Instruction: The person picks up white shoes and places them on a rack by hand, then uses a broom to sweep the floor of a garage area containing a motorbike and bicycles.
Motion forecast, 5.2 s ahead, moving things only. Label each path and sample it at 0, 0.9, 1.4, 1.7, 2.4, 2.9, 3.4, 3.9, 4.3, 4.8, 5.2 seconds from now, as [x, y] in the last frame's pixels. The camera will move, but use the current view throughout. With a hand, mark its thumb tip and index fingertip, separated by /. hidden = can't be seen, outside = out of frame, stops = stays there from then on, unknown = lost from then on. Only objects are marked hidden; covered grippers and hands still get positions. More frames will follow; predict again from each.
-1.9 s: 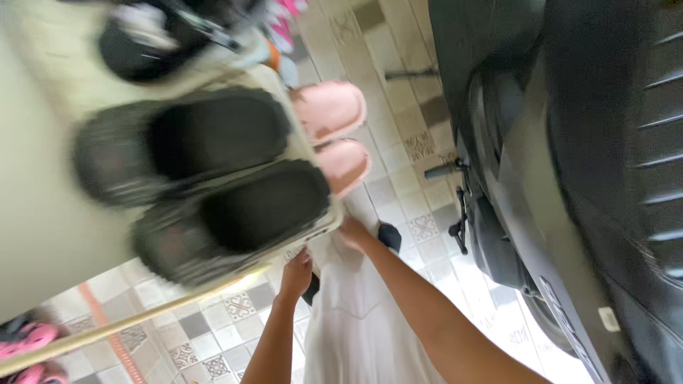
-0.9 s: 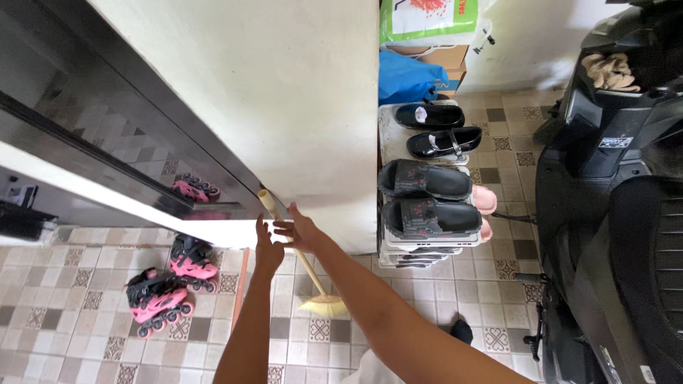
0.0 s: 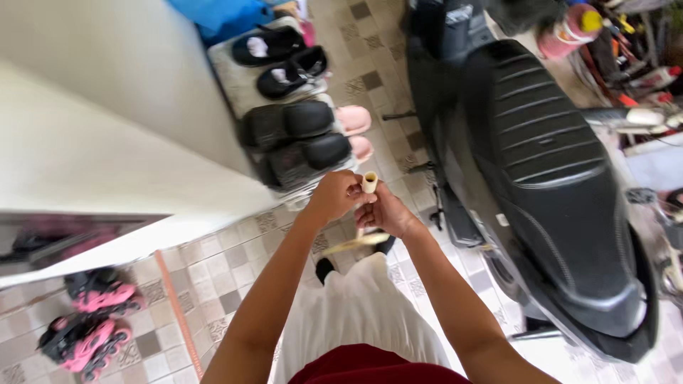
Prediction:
yellow broom: [363, 219] [387, 68] [389, 120] [409, 175] [390, 178] [410, 214] [409, 288] [396, 318] [341, 377] outside outside
left hand: [372, 201]/[363, 189] [346, 142]/[345, 135] [345, 152]/[345, 145] [355, 147]/[359, 140] [294, 202]/[298, 194] [325, 226]/[330, 219] [309, 307]/[314, 298] outside/[293, 378] outside outside outside
right hand: [375, 180]/[354, 196] [406, 104]/[404, 97] [407, 155]/[407, 162] [440, 210]/[442, 214] [406, 211]/[413, 211] [423, 260]/[432, 264] [430, 345]/[438, 343] [420, 377]/[425, 379] outside outside outside

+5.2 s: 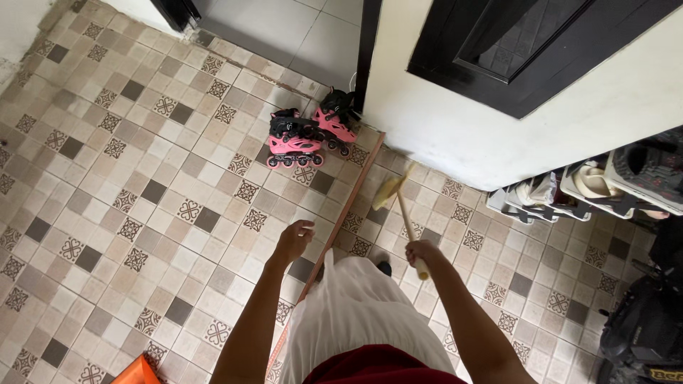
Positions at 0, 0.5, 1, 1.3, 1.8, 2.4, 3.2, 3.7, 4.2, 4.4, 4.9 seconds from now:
yellow broom: [406, 219] [441, 188] [478, 199] [534, 261] [501, 213] [567, 257] [652, 337] [649, 312] [679, 371] outside outside
left hand: [312, 233]/[312, 225] [370, 193]/[370, 189] [434, 177]/[436, 173] [483, 175]/[486, 174] [537, 156]/[540, 159] [573, 201]/[572, 205] outside outside outside outside outside
right hand: [404, 245]/[406, 248] [447, 205]/[448, 207] [486, 223]/[482, 223] [515, 273]/[517, 282] [492, 235]/[488, 236] [530, 262]/[530, 262] [626, 337]/[623, 335] [631, 325]/[627, 318] [655, 364]/[654, 361] [663, 342]/[658, 343] outside

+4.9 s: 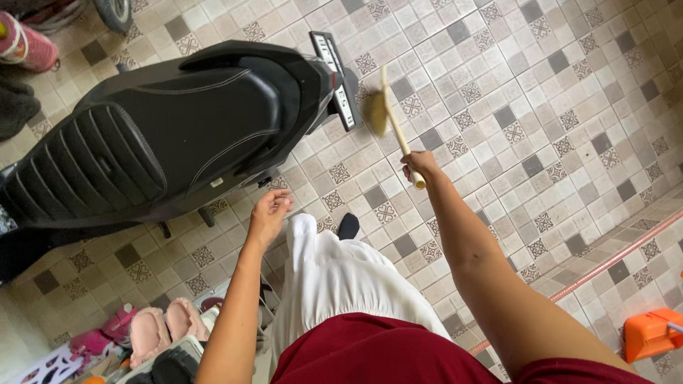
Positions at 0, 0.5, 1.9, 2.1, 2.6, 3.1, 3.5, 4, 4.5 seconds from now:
yellow broom: [397, 131] [373, 199] [434, 257] [473, 263] outside [540, 369] outside [559, 277] [588, 337]
left hand: [287, 201]/[288, 192] [355, 170]/[357, 163] [432, 227]/[435, 224] [446, 235]/[450, 233] [501, 330]/[502, 325] [510, 334]/[508, 326] [535, 313]/[534, 307] [567, 250]/[565, 246] [593, 233]/[589, 228]
right hand: [402, 159]/[402, 160] [410, 218]/[407, 220] [415, 270]/[414, 275] [436, 287]/[434, 291] outside [501, 375]/[501, 379] outside [537, 287]/[540, 293] [551, 340]/[551, 342]

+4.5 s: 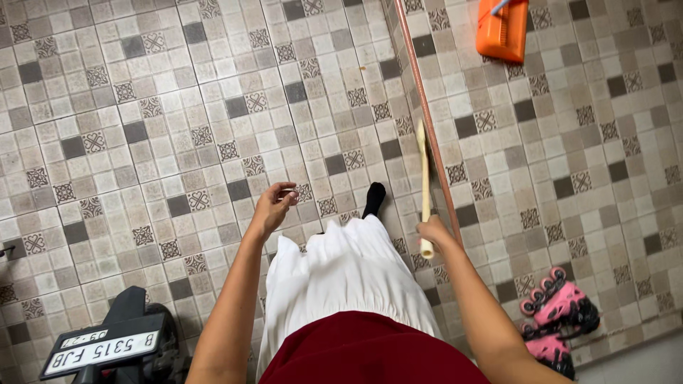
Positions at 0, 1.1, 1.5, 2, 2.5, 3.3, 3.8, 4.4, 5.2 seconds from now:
yellow broom: [426, 187] [404, 45] [420, 8] outside outside [348, 33] [284, 2] [274, 125] [181, 196]
left hand: [294, 193]/[295, 185] [348, 75]/[346, 71] outside outside outside [328, 23]/[319, 28] [327, 114]/[319, 117] [294, 180]/[287, 183] [188, 213]/[182, 218]
right hand: [416, 227]/[418, 227] [415, 72]/[420, 72] [423, 53]/[427, 50] outside outside [364, 5]/[364, 13] [318, 26]/[319, 23] [277, 101]/[279, 99] [172, 169]/[174, 165]

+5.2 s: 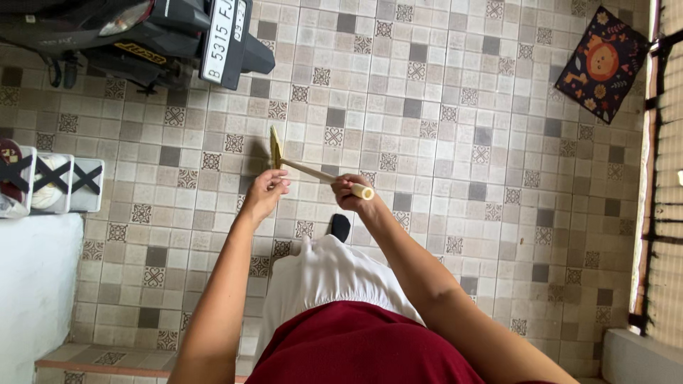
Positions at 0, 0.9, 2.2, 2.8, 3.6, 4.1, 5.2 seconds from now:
yellow broom: [312, 173] [296, 60] outside outside outside outside outside
left hand: [288, 184]/[287, 174] [258, 50]/[260, 45] outside outside outside outside outside
right hand: [338, 175]/[342, 178] [327, 70]/[326, 73] outside outside outside outside outside

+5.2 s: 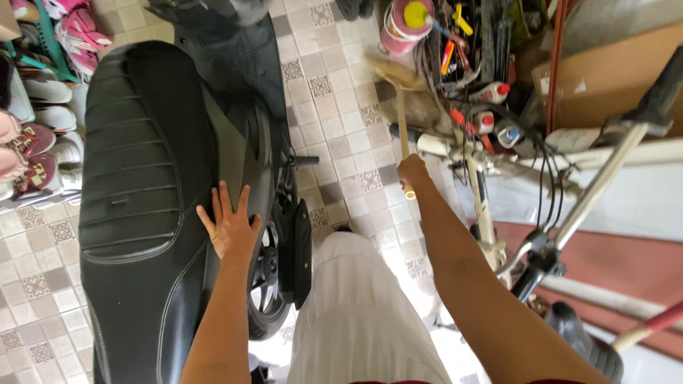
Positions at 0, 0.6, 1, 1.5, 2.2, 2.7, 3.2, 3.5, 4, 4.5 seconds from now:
yellow broom: [402, 126] [374, 249] [349, 240] [406, 343] [428, 270] [450, 267] outside [425, 378] outside outside
left hand: [257, 217]/[244, 186] [267, 285]/[254, 251] [266, 317]/[257, 289] [337, 322]/[342, 296] [314, 354]/[317, 327] [317, 343]/[323, 320] [345, 370]/[354, 347] outside outside outside
right hand: [378, 170]/[383, 174] [392, 296]/[398, 299] [372, 282]/[376, 276] outside [418, 298]/[418, 297] [441, 293]/[435, 297] outside outside outside outside

